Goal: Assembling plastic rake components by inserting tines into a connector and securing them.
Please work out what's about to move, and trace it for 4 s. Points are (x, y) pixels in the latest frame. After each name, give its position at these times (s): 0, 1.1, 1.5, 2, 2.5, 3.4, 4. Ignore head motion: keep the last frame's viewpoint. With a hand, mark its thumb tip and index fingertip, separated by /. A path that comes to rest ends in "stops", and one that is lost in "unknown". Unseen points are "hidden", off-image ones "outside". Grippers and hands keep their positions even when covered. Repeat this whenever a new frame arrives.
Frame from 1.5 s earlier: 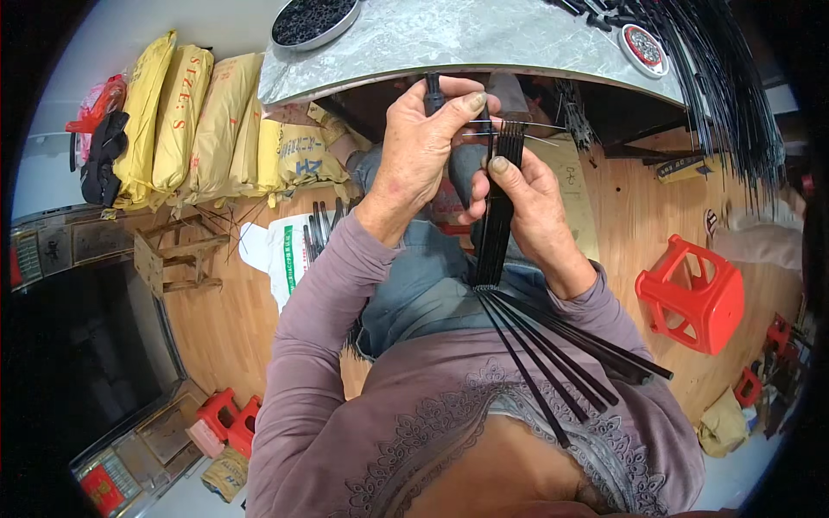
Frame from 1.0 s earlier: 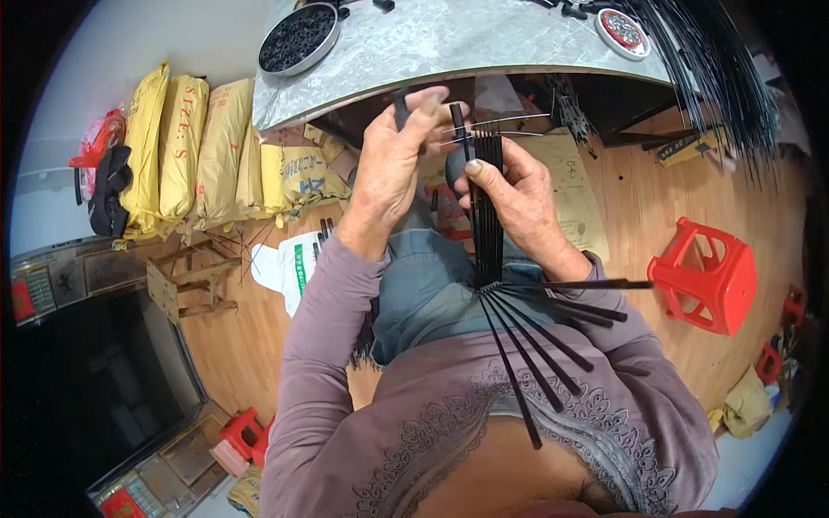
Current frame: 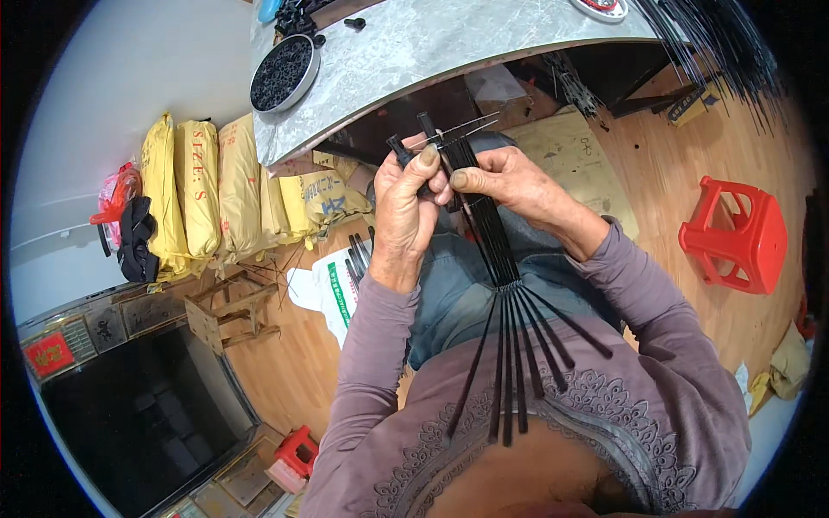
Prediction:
black plastic tubular connector: (403, 154) (401, 167) (379, 159) (424, 119) (412, 108) (417, 113) (414, 123)
left hand: (428, 150)/(430, 136) (433, 159)/(433, 153) (343, 132)/(381, 112) (406, 104)/(430, 87) (426, 103)/(440, 88) (426, 112)/(432, 92) (390, 115)/(419, 107)
right hand: (452, 179)/(449, 187) (448, 182)/(446, 165) (443, 178)/(442, 146) (450, 177)/(448, 173) (445, 172)/(443, 168) (447, 170)/(444, 165) (443, 168)/(440, 172)

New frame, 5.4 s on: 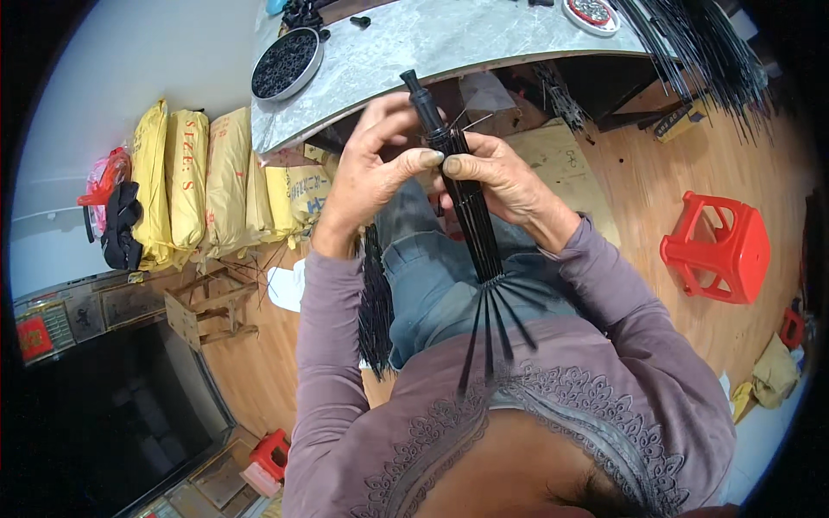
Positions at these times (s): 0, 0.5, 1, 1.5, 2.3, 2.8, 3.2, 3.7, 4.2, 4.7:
bundle of black tines threaded on wire: (475, 223) (467, 209) (442, 220) (443, 225) (441, 228) (442, 231) (435, 233) stops
black plastic tubular connector: (425, 106) (443, 84) (406, 99) (393, 112) (389, 118) (387, 119) (379, 122) (385, 125) (379, 122) (375, 124)
left hand: (432, 157)/(433, 116) (458, 156)/(436, 130) (427, 140)/(410, 120) (416, 154)/(400, 130) (412, 158)/(399, 126) (403, 160)/(395, 132) (400, 164)/(386, 137) (400, 169)/(390, 140) (396, 164)/(388, 136) (391, 171)/(378, 143)
right hand: (448, 161)/(432, 152) (448, 143)/(437, 125) (430, 165)/(442, 156) (415, 173)/(442, 180) (413, 183)/(449, 183) (408, 188)/(437, 189) (407, 191)/(440, 191) (412, 188)/(447, 189) (406, 183)/(436, 191) (408, 188)/(440, 194)

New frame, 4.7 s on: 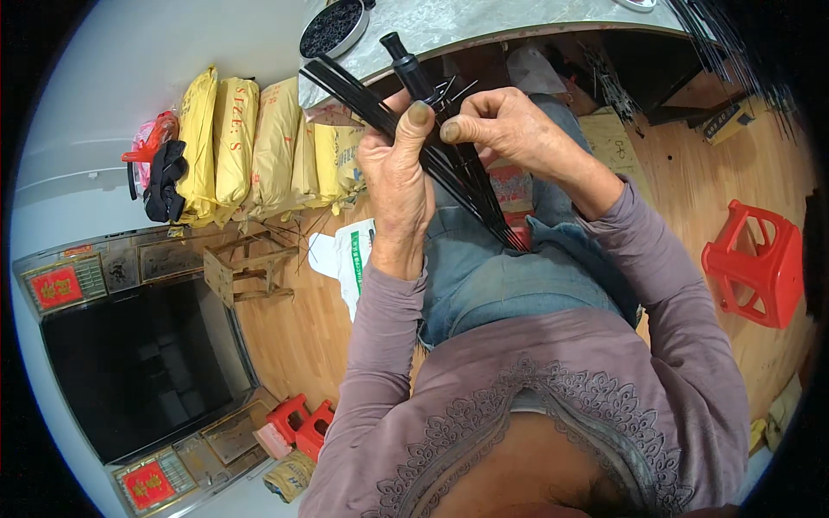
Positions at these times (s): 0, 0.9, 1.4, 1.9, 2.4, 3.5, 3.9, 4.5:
bundle of black tines threaded on wire: (460, 179) (455, 179) (458, 178) (454, 179) (452, 180) (444, 184) (447, 184) (458, 182)
black plastic tubular connector: (408, 70) (400, 71) (398, 76) (395, 74) (385, 81) (388, 93) (397, 88) (410, 80)
left hand: (420, 109)/(411, 88) (411, 102)/(411, 91) (421, 106)/(412, 96) (401, 97)/(412, 103) (399, 99)/(411, 99) (390, 120)/(416, 95) (391, 116)/(424, 100) (393, 106)/(441, 97)
right hand: (439, 133)/(473, 145) (434, 126)/(456, 141) (433, 121)/(446, 139) (428, 120)/(447, 137) (420, 127)/(443, 139) (428, 152)/(469, 150) (426, 154)/(455, 139) (436, 149)/(422, 110)

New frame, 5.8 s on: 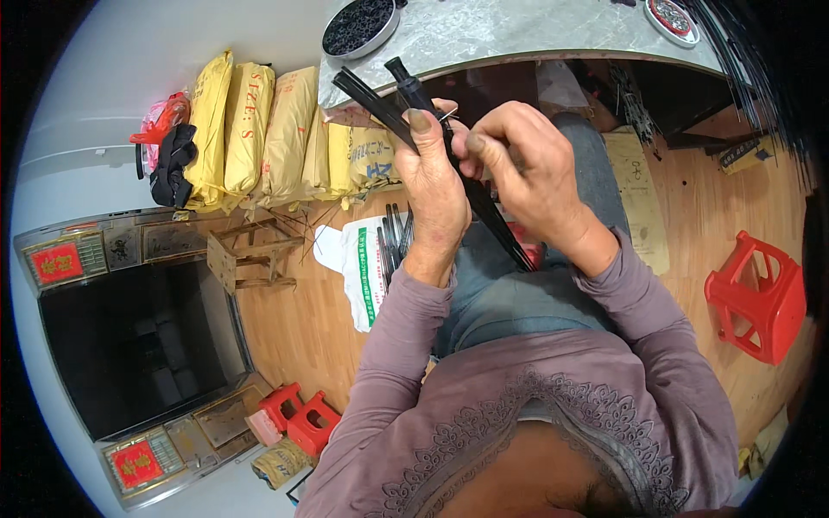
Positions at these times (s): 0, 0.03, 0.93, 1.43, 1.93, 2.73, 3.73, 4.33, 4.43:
bundle of black tines threaded on wire: (477, 197) (476, 194) (492, 173) (491, 170) (479, 161) (467, 197) (476, 212) stops
black plastic tubular connector: (412, 91) (411, 89) (438, 75) (433, 78) (421, 71) (406, 88) (428, 98) stops
red-handled pincers: hidden hidden outside outside outside (507, 109) (533, 162) (547, 195) (550, 193)
left hand: (411, 109)/(451, 108) (412, 108)/(452, 106) (442, 95)/(475, 105) (442, 89)/(470, 110) (424, 86)/(459, 103) (401, 108)/(456, 112) (432, 128)/(479, 135) (428, 134)/(483, 138) (429, 134)/(484, 138)
right hand: (477, 128)/(485, 129) (476, 126)/(487, 127) (608, 18)/(612, 20) outside unknown

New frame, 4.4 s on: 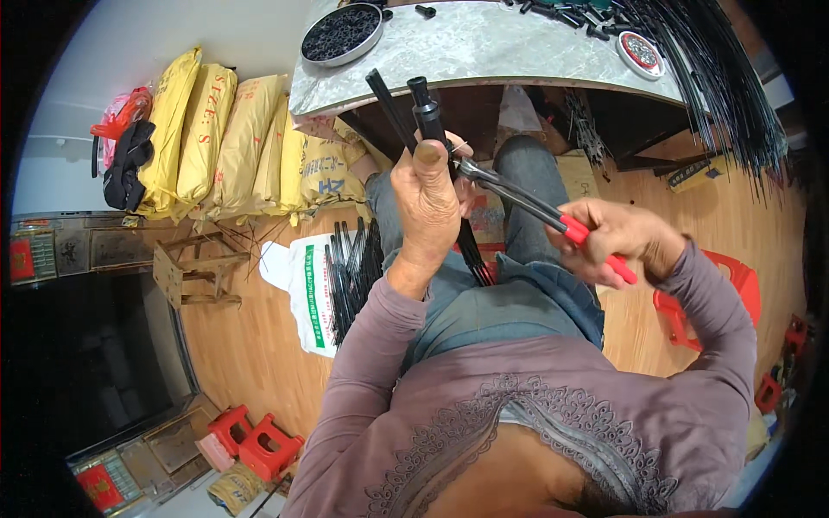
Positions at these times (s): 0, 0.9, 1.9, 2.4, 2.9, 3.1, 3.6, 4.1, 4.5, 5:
black plastic tubular connector: (426, 113) (425, 110) (443, 105) (425, 105) (426, 101) (435, 103) (431, 109) (446, 126) (438, 120) (428, 122)
red-handled pincers: (534, 207) (517, 223) (530, 186) (537, 149) (532, 168) (535, 182) (539, 197) (551, 220) (549, 208) (540, 199)
left hand: (424, 145)/(466, 155) (411, 138)/(466, 154) (446, 131)/(480, 154) (431, 134)/(461, 149) (458, 121)/(462, 137) (463, 125)/(467, 139) (429, 132)/(473, 147) (464, 149)/(477, 158) (453, 151)/(472, 161) (432, 155)/(471, 156)
right hand: (577, 260)/(566, 255) (515, 236)/(536, 275) (549, 222)/(570, 209) (595, 154)/(584, 126) (558, 192)/(561, 156) (548, 230)/(553, 206) (567, 231)/(558, 228) (586, 269)/(578, 257) (592, 221)/(586, 204) (585, 222)/(573, 217)

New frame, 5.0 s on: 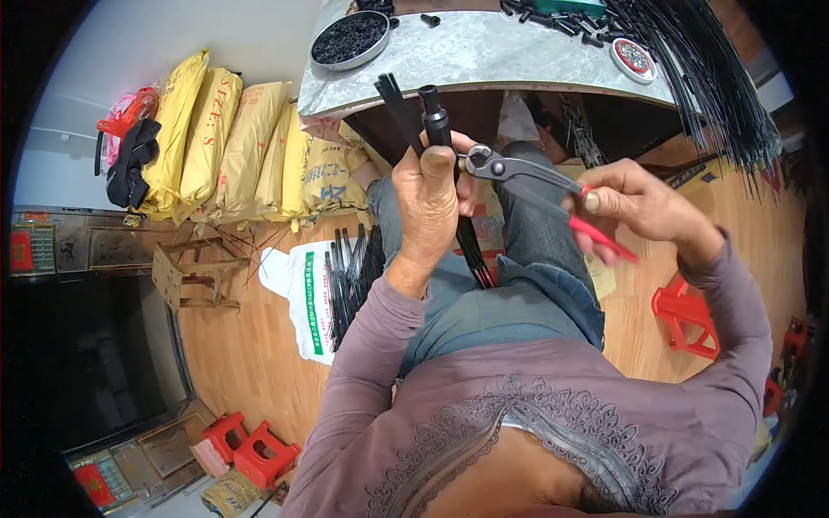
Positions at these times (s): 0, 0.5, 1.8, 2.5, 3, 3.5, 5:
bundle of black tines threaded on wire: (461, 220) (462, 234) (459, 221) (466, 201) (473, 188) (473, 188) (429, 221)
black plastic tubular connector: (435, 118) (441, 119) (449, 115) (431, 102) (435, 95) (435, 96) (393, 119)
red-handled pincers: (540, 189) (541, 178) (530, 199) (625, 40) (614, 32) (612, 30) (457, 100)
left hand: (440, 147)/(475, 152) (452, 154)/(476, 158) (434, 137)/(486, 158) (417, 112)/(472, 136) (429, 105)/(473, 128) (431, 105)/(473, 127) (389, 139)/(430, 130)
right hand: (583, 215)/(572, 212) (584, 207)/(572, 194) (540, 230)/(542, 253) (643, 62)/(647, 59) (630, 51)/(638, 49) (633, 51)/(635, 45) (428, 144)/(424, 150)

